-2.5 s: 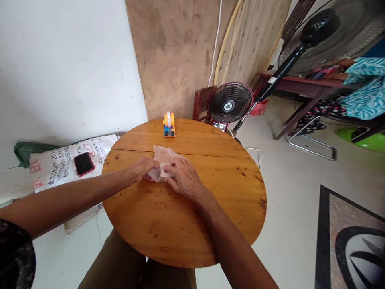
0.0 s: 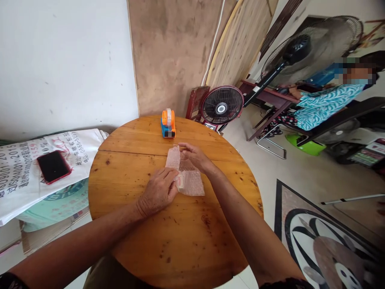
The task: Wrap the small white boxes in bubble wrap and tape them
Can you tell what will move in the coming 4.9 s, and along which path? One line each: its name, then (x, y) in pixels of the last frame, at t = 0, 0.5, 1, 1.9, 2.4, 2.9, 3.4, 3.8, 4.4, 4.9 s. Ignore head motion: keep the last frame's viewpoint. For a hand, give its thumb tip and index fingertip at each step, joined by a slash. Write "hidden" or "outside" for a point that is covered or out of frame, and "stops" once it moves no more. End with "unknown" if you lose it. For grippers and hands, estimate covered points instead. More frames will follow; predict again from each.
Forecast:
translucent bubble wrap sheet: (183, 173) (184, 171) (180, 172) (175, 168) stops
left hand: (172, 181)/(180, 175) (172, 181)/(180, 177) (173, 181)/(180, 176) (170, 182)/(176, 165) (173, 180)/(178, 170) (172, 179)/(176, 177) stops
right hand: (182, 153)/(176, 145) (190, 174)/(195, 159) (190, 179)/(191, 163) (184, 181)/(177, 166) (187, 175)/(180, 161) (181, 139)/(179, 137) (172, 145)/(171, 141) (174, 142)/(173, 146) (175, 136)/(175, 144) (174, 159)/(176, 152)

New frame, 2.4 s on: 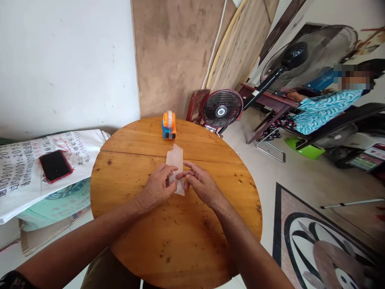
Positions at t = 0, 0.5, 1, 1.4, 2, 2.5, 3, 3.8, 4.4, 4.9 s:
translucent bubble wrap sheet: (176, 169) (178, 167) (177, 169) (177, 168) (176, 168) (177, 168) (175, 169) (176, 173) (175, 181) (175, 186)
left hand: (173, 181)/(178, 171) (173, 180)/(177, 178) (174, 180)/(178, 177) (173, 180)/(178, 177) (174, 180)/(178, 179) (174, 180)/(178, 179) (173, 181)/(179, 178) (171, 179)/(165, 172) (177, 178)/(175, 173) (170, 193)/(175, 183)
right hand: (187, 176)/(181, 162) (182, 141)/(180, 139) (173, 147)/(172, 143) (175, 144)/(174, 148) (176, 138)/(176, 146) (175, 160)/(176, 153) (174, 161)/(174, 155) (178, 165)/(179, 169) (181, 178)/(175, 178) (183, 190)/(174, 190)

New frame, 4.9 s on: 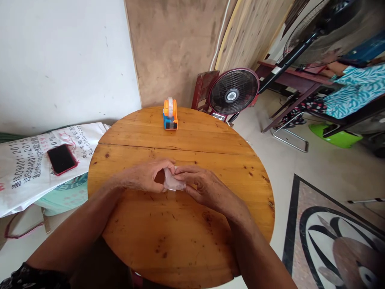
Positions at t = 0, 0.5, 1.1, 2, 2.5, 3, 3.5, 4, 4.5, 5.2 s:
translucent bubble wrap sheet: (173, 181) (174, 176) (175, 169) (173, 165) (174, 170) (174, 170) (175, 184) (175, 182) (173, 180) (173, 177)
small white box with red logo: hidden hidden (175, 167) (173, 165) (175, 170) (173, 173) (175, 185) (175, 183) (174, 181) (174, 175)
left hand: (167, 188)/(174, 176) (166, 183)/(174, 171) (173, 172)/(179, 162) (174, 174)/(180, 154) (175, 178)/(184, 158) (173, 172)/(180, 161) (175, 187)/(183, 178) (176, 183)/(181, 178) unknown
right hand: (181, 184)/(171, 184) (183, 180)/(175, 177) (176, 179)/(173, 161) (176, 177)/(179, 158) (176, 181)/(172, 163) (191, 161)/(188, 150) (185, 169)/(180, 163) (182, 163)/(179, 164) (180, 165)/(176, 168) (179, 163)/(175, 168)

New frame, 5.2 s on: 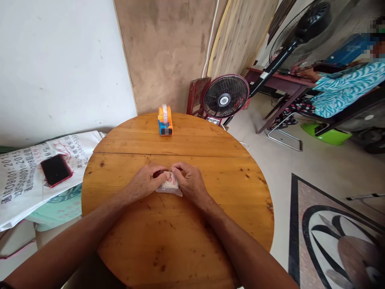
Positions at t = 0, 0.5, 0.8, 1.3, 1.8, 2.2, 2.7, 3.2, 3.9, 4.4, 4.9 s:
left hand: (169, 175)/(172, 175) (170, 180)/(169, 177) (171, 180)/(169, 177) (169, 180)/(167, 177) (165, 181)/(166, 175) (163, 174)/(163, 171) (163, 175)/(161, 174) (162, 173)/(161, 167) (161, 173)/(163, 166) (162, 174)/(164, 167) (163, 174)/(165, 168)
right hand: (174, 169)/(171, 174) (174, 167)/(170, 171) (174, 169)/(169, 172) (174, 175)/(169, 178) (179, 178)/(172, 177) (179, 178)/(176, 173) (180, 178)/(175, 171) (173, 191)/(169, 164) (176, 182)/(174, 173) (173, 178)/(173, 179) (173, 179)/(172, 177)

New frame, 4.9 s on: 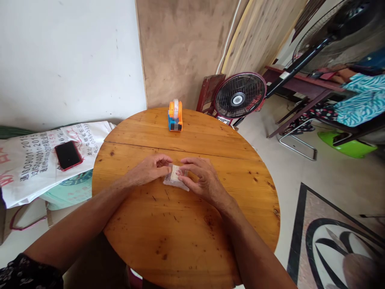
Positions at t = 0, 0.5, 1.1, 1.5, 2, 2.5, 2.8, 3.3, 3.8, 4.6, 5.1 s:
translucent bubble wrap sheet: (176, 177) (176, 177) (176, 177) (176, 177) (177, 176) (177, 174) (178, 174) (178, 176) (180, 177) (181, 183) (182, 183)
small white box with red logo: (177, 174) (177, 174) (177, 175) (177, 175) (179, 174) (179, 173) (181, 172) (180, 173) (181, 179) (178, 192) (177, 193)
left hand: (171, 169)/(173, 163) (173, 170)/(173, 163) (174, 171)/(178, 166) (174, 171)/(176, 166) (172, 170)/(174, 164) (172, 169)/(173, 162) (174, 172)/(176, 161) (175, 172)/(175, 161) (180, 179)/(180, 158) (179, 180)/(180, 167) (179, 174)/(185, 173)
right hand: (180, 175)/(180, 172) (184, 168)/(181, 171) (182, 170)/(180, 174) (182, 172)/(179, 175) (184, 182)/(183, 166) (179, 182)/(176, 159) (180, 182)/(178, 160) (182, 169)/(181, 172) (190, 164)/(188, 168) (205, 152)/(202, 157) (208, 150)/(204, 156)

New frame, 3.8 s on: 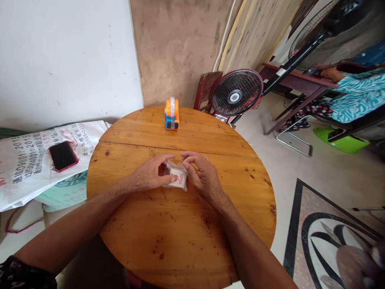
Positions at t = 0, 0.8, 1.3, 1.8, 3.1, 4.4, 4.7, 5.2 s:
translucent bubble wrap sheet: (177, 176) (177, 182) (179, 182) (173, 183) (174, 168) (171, 169) (170, 176) (167, 183)
small white box with red logo: (177, 177) (174, 191) (173, 192) (171, 184) (166, 179) stops
left hand: (176, 178)/(177, 157) (175, 178)/(176, 166) (175, 172)/(182, 171) (171, 164)/(177, 161) (163, 156)/(161, 148) (164, 166)/(165, 166) (157, 178)/(158, 184) (159, 167)/(164, 164)
right hand: (187, 163)/(184, 167) (201, 150)/(198, 155) (204, 147)/(200, 154) (196, 156)/(197, 158) (197, 157)/(196, 153) (194, 166)/(190, 166) (191, 172)/(187, 173) (181, 181)/(175, 165)

